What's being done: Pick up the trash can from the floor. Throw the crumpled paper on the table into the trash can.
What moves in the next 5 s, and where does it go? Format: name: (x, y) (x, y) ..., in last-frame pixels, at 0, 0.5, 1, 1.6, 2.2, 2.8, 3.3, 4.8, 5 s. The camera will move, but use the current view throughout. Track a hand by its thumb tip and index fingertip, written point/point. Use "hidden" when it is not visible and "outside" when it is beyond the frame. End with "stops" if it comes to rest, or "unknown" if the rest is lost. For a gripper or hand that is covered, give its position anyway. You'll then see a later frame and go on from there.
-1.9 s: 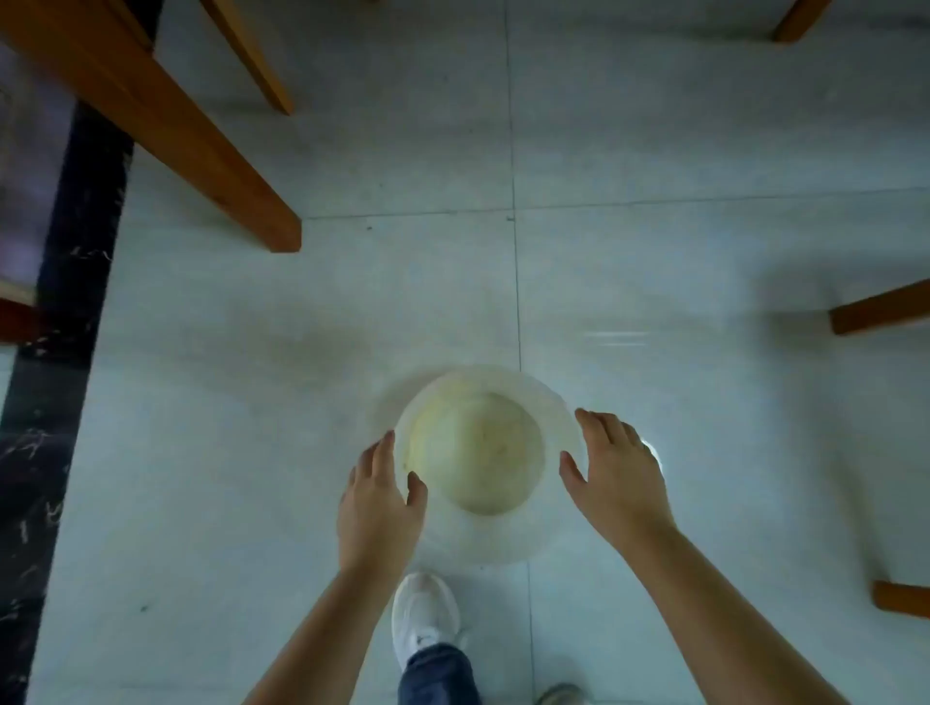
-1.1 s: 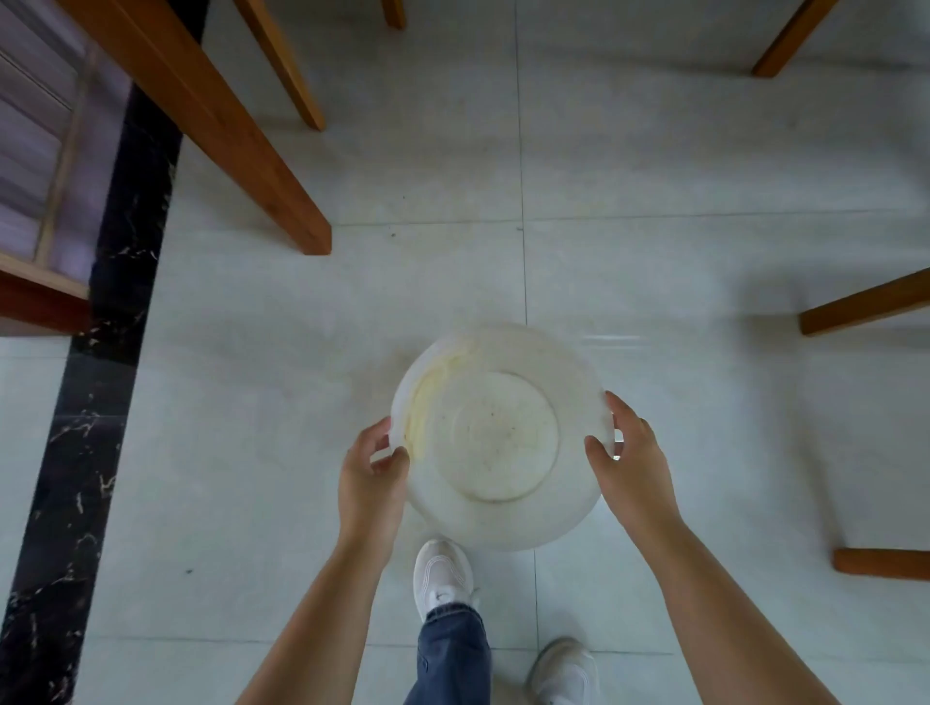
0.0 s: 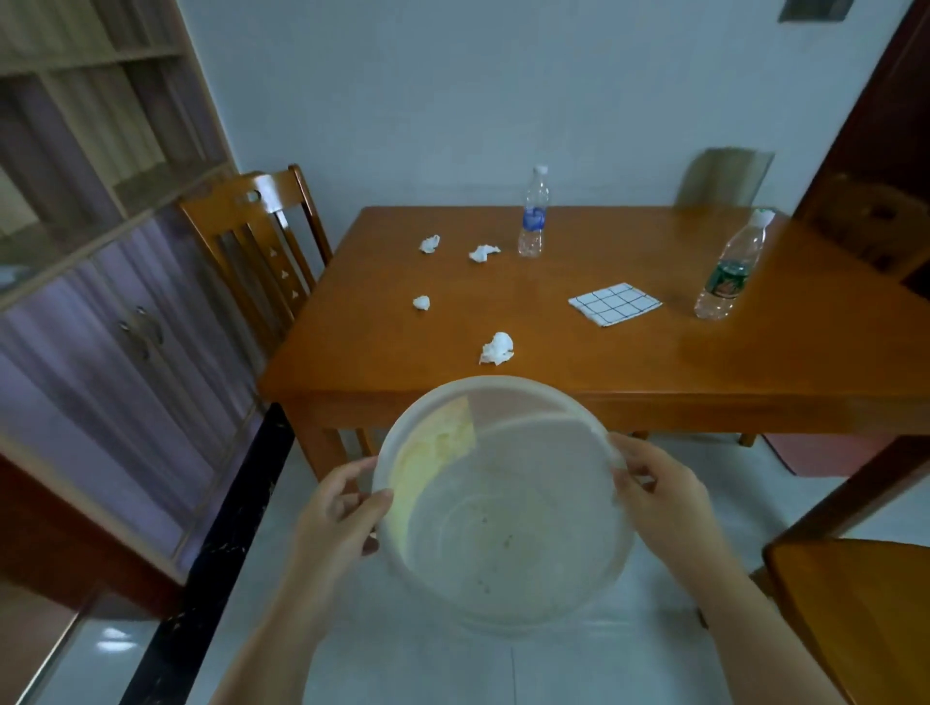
translucent plastic trash can: (503, 503) (474, 389) (491, 312) (441, 290) (423, 289) (380, 242) (337, 220) (369, 206) (383, 202)
crumpled white paper: (497, 349) (497, 349) (497, 349) (497, 349) (495, 354) (460, 265) (373, 241) (364, 213) (376, 209)
small crumpled white paper: (421, 302) (421, 302) (421, 302) (421, 302) (421, 302) (421, 302) hidden (446, 275) (458, 242)
left hand: (387, 486)/(383, 456) (367, 342)/(369, 310) (401, 280)/(401, 254) (380, 266)/(381, 246) (370, 265)/(363, 250) (328, 220)/(328, 202) (303, 196)/(294, 183) (337, 193)/(333, 172) (354, 187)/(349, 169)
right hand: (613, 462)/(603, 431) (585, 362)/(577, 334) (555, 296)/(550, 280) (511, 330)/(508, 320) (495, 353)/(492, 347) (463, 271)/(463, 266) (375, 247)/(371, 234) (442, 279)/(443, 274) (453, 248)/(455, 241)

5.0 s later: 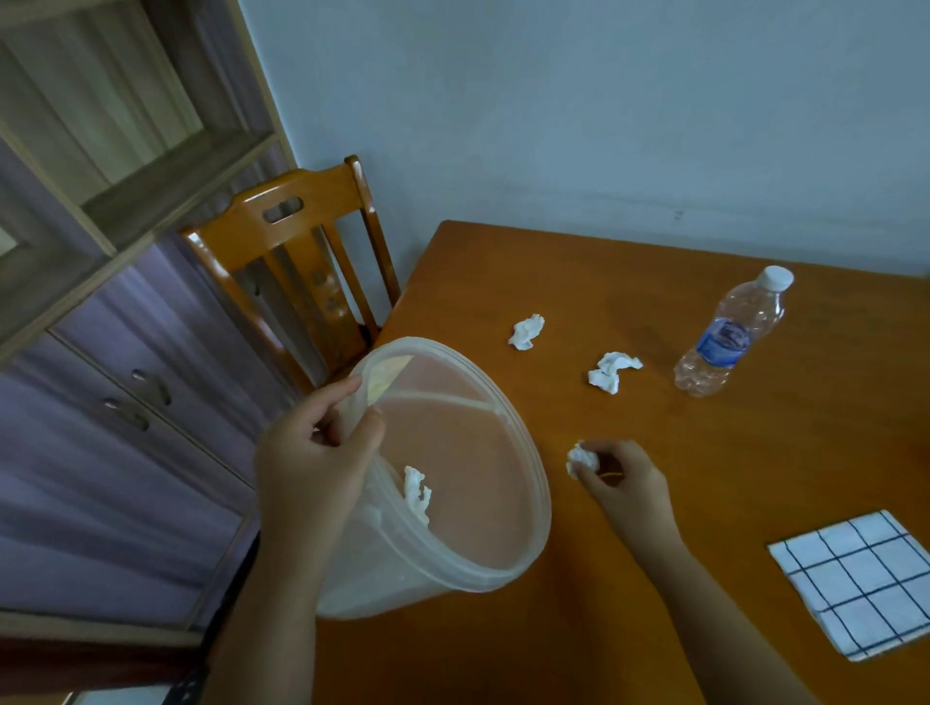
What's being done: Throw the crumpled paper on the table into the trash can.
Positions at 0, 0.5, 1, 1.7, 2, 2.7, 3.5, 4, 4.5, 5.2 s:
translucent plastic trash can: (434, 477) (509, 419) (527, 351) (501, 338) (479, 354) (423, 373) (404, 299) (420, 278) (419, 307) (448, 403)
crumpled white paper: (417, 496) (495, 429) (504, 355) (477, 351) (455, 365) (399, 376) (382, 304) (398, 285) (395, 314) hidden
small crumpled white paper: (583, 461) (547, 440) (526, 355) (499, 341) (476, 359) (412, 379) (395, 300) (412, 278) (409, 305) hidden
twisted crumpled white paper: (613, 371) (613, 371) (613, 371) (598, 405) (589, 433) (513, 359) (410, 318) (423, 296) (424, 326) (454, 424)
crumpled white paper: (526, 331) (526, 331) (526, 331) (526, 331) (526, 331) (526, 331) (526, 331) (526, 336) (539, 395) (596, 432)
left hand: (378, 414)/(371, 377) (465, 353)/(461, 316) (495, 296)/(485, 264) (456, 289)/(447, 252) (433, 302)/(430, 268) (384, 312)/(378, 280) (370, 255)/(358, 220) (381, 236)/(371, 210) (375, 266)/(370, 235) (421, 339)/(419, 306)
right hand: (571, 465)/(577, 449) (565, 406)/(561, 377) (606, 372)/(612, 360) (591, 408)/(592, 396) (588, 435)/(589, 422) (508, 365)/(508, 343) (519, 333)/(525, 315) (515, 343)/(522, 329) (530, 399)/(533, 395) (582, 445)/(584, 442)

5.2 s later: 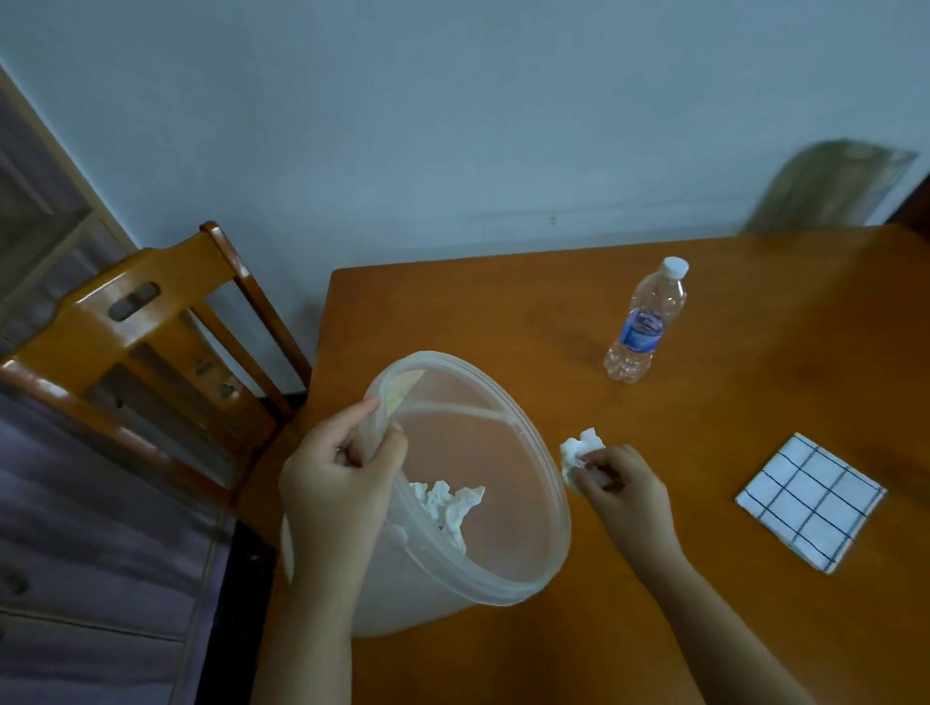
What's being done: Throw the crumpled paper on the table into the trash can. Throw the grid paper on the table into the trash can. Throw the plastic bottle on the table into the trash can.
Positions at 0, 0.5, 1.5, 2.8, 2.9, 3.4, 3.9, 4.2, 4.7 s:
translucent plastic trash can: (450, 491) (619, 508) (832, 467) (812, 535) (811, 538) (895, 535) outside outside outside
crumpled white paper: (581, 455) (640, 519) (830, 490) (797, 557) (796, 559) (882, 552) hidden hidden hidden
white grid paper: (811, 501) (811, 501) (811, 501) (862, 523) (878, 521) (889, 474) (891, 452) outside outside
left hand: (396, 429)/(383, 393) (565, 429)/(572, 390) (778, 408)/(759, 366) (735, 455)/(737, 408) (734, 456)/(730, 408) (818, 440)/(840, 400) outside outside outside
right hand: (575, 474)/(580, 472) (638, 490)/(635, 464) (804, 515)/(806, 475) (871, 542)/(866, 523) (887, 541)/(882, 521) outside outside outside outside

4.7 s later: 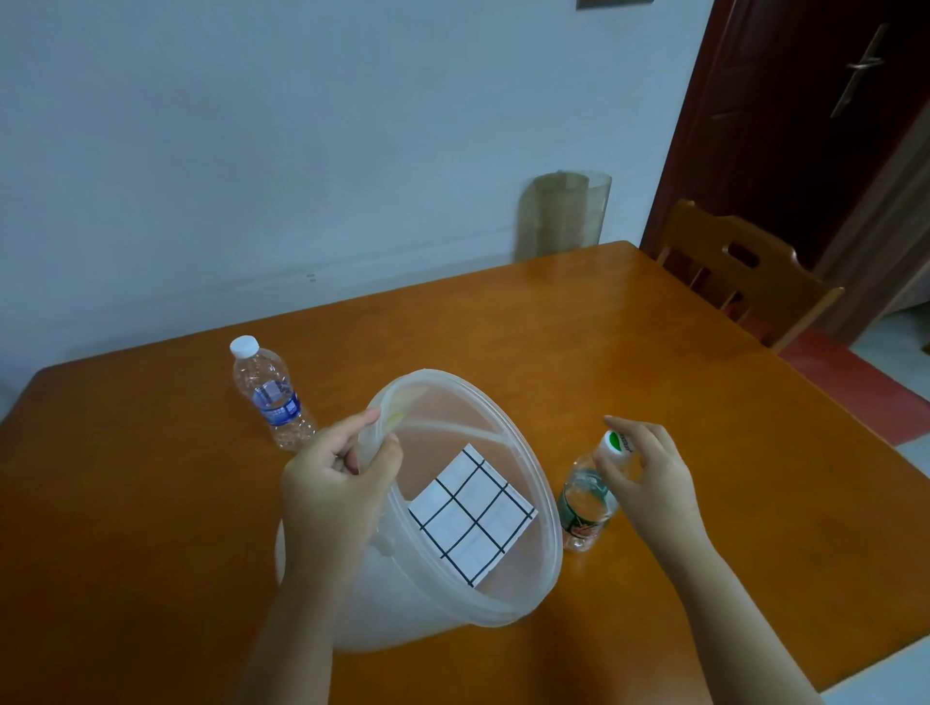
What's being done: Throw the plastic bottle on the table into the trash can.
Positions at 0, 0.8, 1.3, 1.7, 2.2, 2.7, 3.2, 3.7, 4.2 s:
translucent plastic trash can: (439, 510) (370, 542) (246, 580) (109, 626) outside outside (20, 522) (10, 575) outside
white grid paper: (471, 515) (405, 545) (282, 586) (149, 661) (0, 615) (20, 529) (48, 505) (46, 552) (16, 630)
green-label plastic bottle: (591, 494) (552, 432) (386, 464) (265, 554) (187, 577) (103, 537) (124, 521) (127, 557) (110, 613)
blue-label plastic bottle: (272, 394) (272, 394) (272, 394) (272, 394) (272, 394) (272, 394) (268, 395) (276, 412) (209, 421)
left hand: (392, 440)/(384, 398) (322, 460)/(311, 429) (187, 498)/(164, 458) (21, 564)/(1, 524) outside outside outside outside outside
right hand: (598, 451)/(606, 414) (595, 414)/(626, 377) (417, 445)/(436, 405) (275, 507)/(295, 465) (192, 533)/(211, 495) (221, 380)/(245, 340) (235, 364)/(252, 335) (275, 381)/(294, 361) (230, 402)/(259, 389)

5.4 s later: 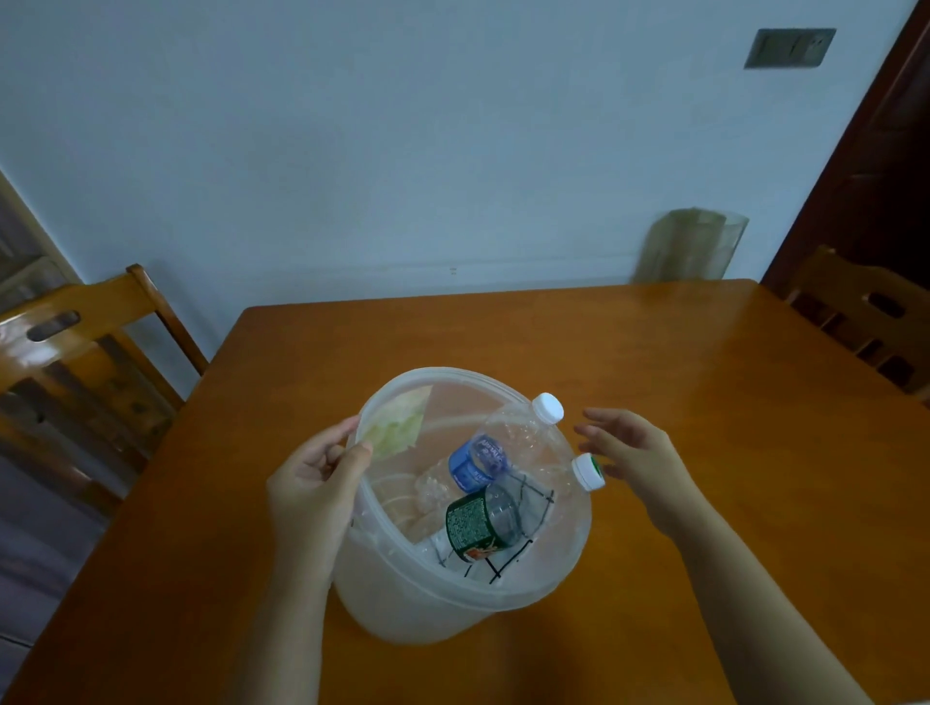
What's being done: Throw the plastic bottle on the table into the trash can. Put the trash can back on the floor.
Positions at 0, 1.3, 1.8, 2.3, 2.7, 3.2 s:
translucent plastic trash can: (462, 501) outside outside outside outside outside
white grid paper: (523, 515) outside outside outside outside outside
green-label plastic bottle: (501, 513) outside outside outside outside outside
blue-label plastic bottle: (484, 458) outside outside outside outside outside
left hand: (366, 446)/(360, 414) outside outside outside outside outside
right hand: (583, 423)/(579, 408) outside outside outside outside outside

